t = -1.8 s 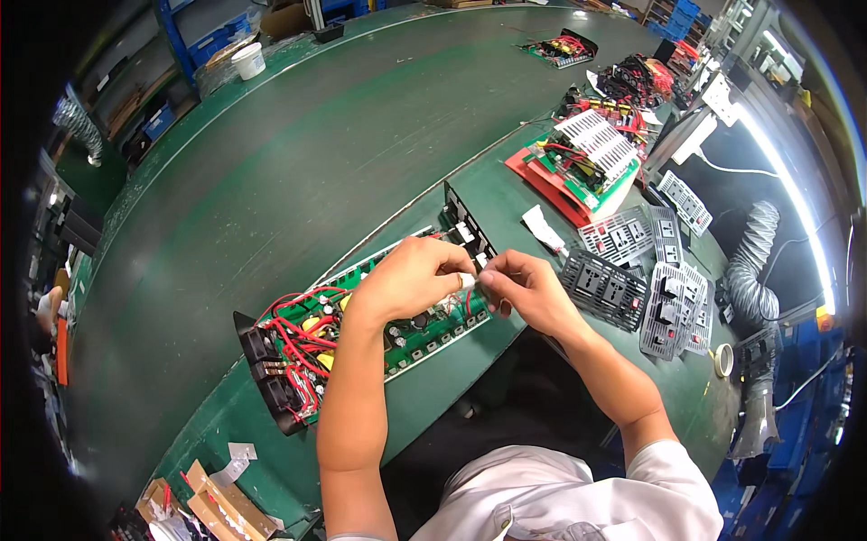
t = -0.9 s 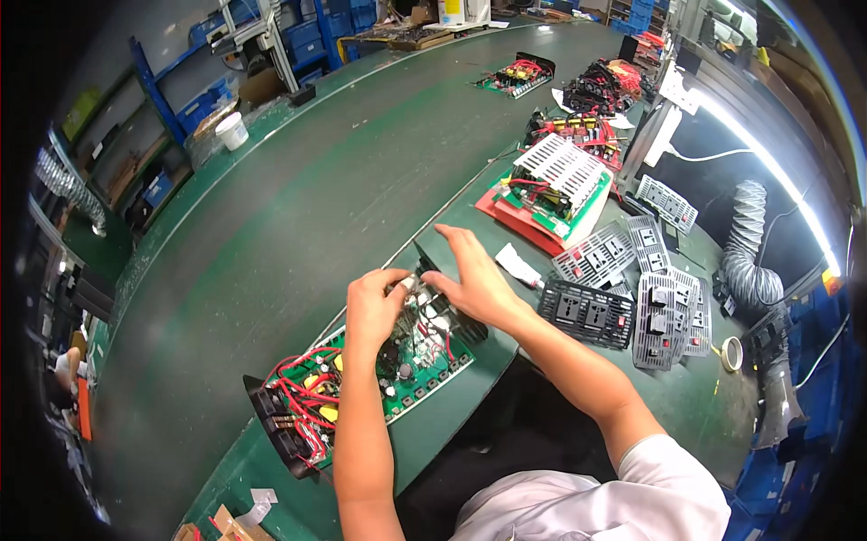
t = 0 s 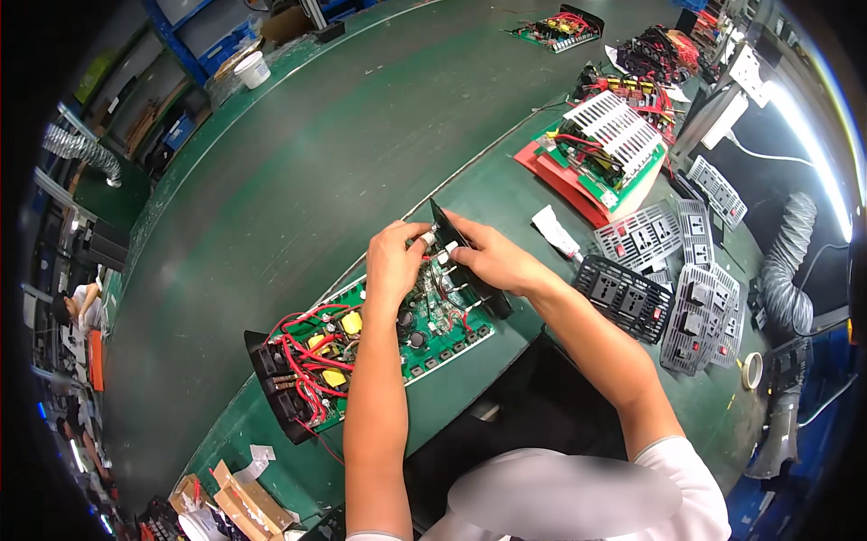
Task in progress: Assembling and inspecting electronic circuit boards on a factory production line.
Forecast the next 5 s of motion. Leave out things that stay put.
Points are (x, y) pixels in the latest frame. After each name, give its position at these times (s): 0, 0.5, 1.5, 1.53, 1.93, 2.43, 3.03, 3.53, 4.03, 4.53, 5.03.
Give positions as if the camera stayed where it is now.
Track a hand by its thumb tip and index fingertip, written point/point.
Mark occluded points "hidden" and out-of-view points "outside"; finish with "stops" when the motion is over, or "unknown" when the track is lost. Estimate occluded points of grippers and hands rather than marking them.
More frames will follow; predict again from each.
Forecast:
left hand: (424, 240)/(424, 228) (423, 239)/(422, 226) (425, 240)/(424, 230) (425, 240)/(423, 230) (409, 237)/(408, 218) (428, 247)/(426, 224) (425, 252)/(431, 238) (421, 258)/(424, 240) (424, 255)/(428, 236) (416, 243)/(413, 232) (418, 238)/(418, 229)
right hand: (454, 254)/(443, 215) (451, 253)/(442, 214) (453, 257)/(446, 215) (452, 257)/(446, 215) (449, 252)/(440, 214) (444, 244)/(446, 238) (445, 239)/(449, 236) (447, 237)/(448, 230) (444, 242)/(447, 241) (452, 249)/(447, 213) (454, 253)/(445, 214)

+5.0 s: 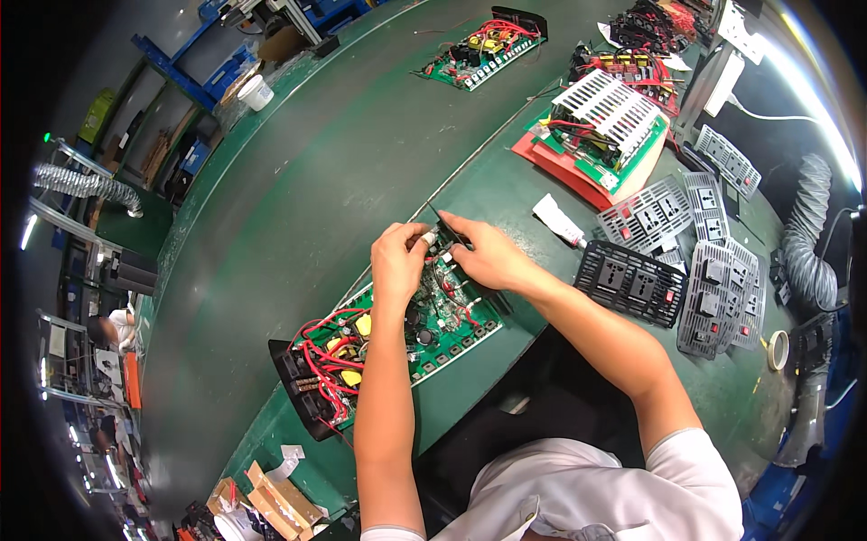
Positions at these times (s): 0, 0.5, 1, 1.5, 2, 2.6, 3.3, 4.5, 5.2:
left hand: (424, 239)/(423, 230) (423, 238)/(422, 229) (324, 261)/(320, 252) (193, 353)/(181, 335) (145, 382)/(126, 350) (333, 323)/(336, 302) (302, 313)/(308, 298) (258, 356)/(259, 334) (310, 365)/(273, 337)
right hand: (457, 251)/(447, 214) (455, 254)/(443, 215) (454, 247)/(446, 213) (455, 240)/(450, 191) (381, 453)/(367, 426) (447, 434)/(443, 434) (483, 408)/(483, 404) (449, 410)/(443, 405) (465, 269)/(460, 217)

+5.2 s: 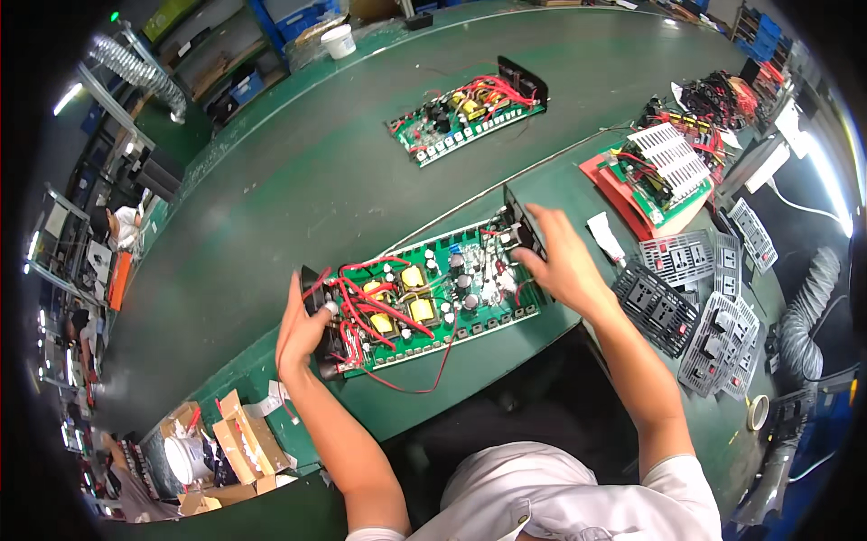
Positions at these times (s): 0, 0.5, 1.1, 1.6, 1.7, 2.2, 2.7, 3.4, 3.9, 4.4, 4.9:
green circuit board with fan and socket end panels: (427, 296) (429, 288) (462, 283) (471, 282) (472, 281) (466, 283) (470, 282) (467, 285) (466, 285) (463, 284) (473, 282)
green circuit board with one black fan panel: (467, 115) (467, 115) (467, 115) (467, 115) (467, 115) (467, 115) (467, 115) (467, 115) (467, 115) (467, 115) (352, 169)
left hand: (330, 307)/(298, 270) (332, 304)/(330, 296) (367, 282)/(338, 250) (397, 284)/(402, 265) (360, 257)/(360, 240) (358, 260)/(355, 242) (352, 261)/(348, 239) (344, 259)/(342, 239) (346, 260)/(342, 240) (331, 211)/(329, 197) (356, 151)/(346, 156)
right hand: (524, 252)/(533, 205) (530, 240)/(526, 220) (570, 235)/(569, 216) (578, 237)/(578, 221) (582, 237)/(579, 221) (588, 231)/(596, 214) (582, 236)/(582, 228) (579, 235)/(583, 226) (579, 236)/(582, 226) (573, 239)/(579, 222) (609, 323)/(617, 295)

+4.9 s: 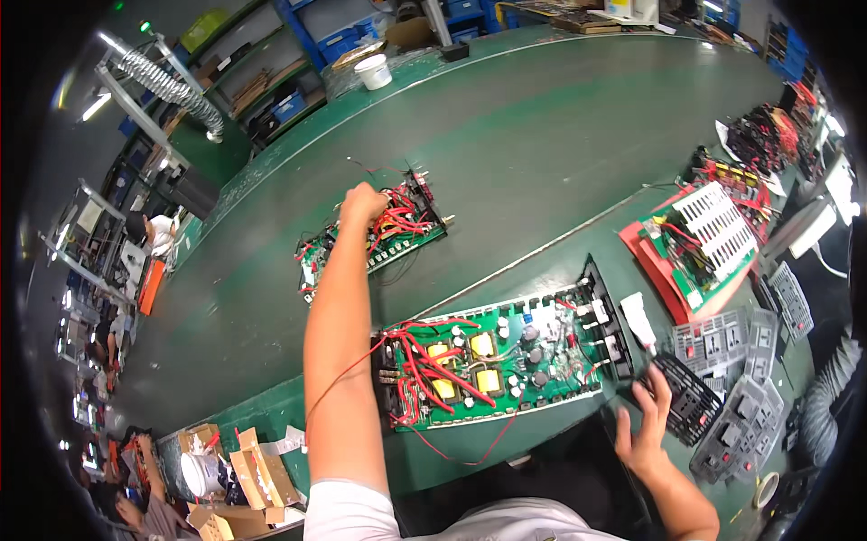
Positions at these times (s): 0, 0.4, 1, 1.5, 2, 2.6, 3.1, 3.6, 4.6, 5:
green circuit board with one black fan panel: (373, 233) (353, 246) (353, 249) (256, 243) (345, 204) (691, 196) (700, 229) (696, 238) (717, 247) (732, 246)
left hand: (384, 200)/(374, 203) (358, 207)/(356, 213) (341, 218)/(343, 224) (243, 197)/(262, 206) (415, 137)/(434, 158) (753, 188)/(742, 172) (763, 239)/(756, 230) (759, 256)/(757, 257) (752, 285)/(769, 265) (540, 254)/(544, 199)
right hand: (627, 412)/(638, 388) (623, 409)/(624, 391) (615, 406)/(617, 389) (622, 403)/(622, 386) (594, 406)/(595, 389) (585, 402)/(586, 385) (584, 401)/(585, 390) (587, 402)/(587, 389) (592, 404)/(592, 386) (600, 401)/(604, 385)

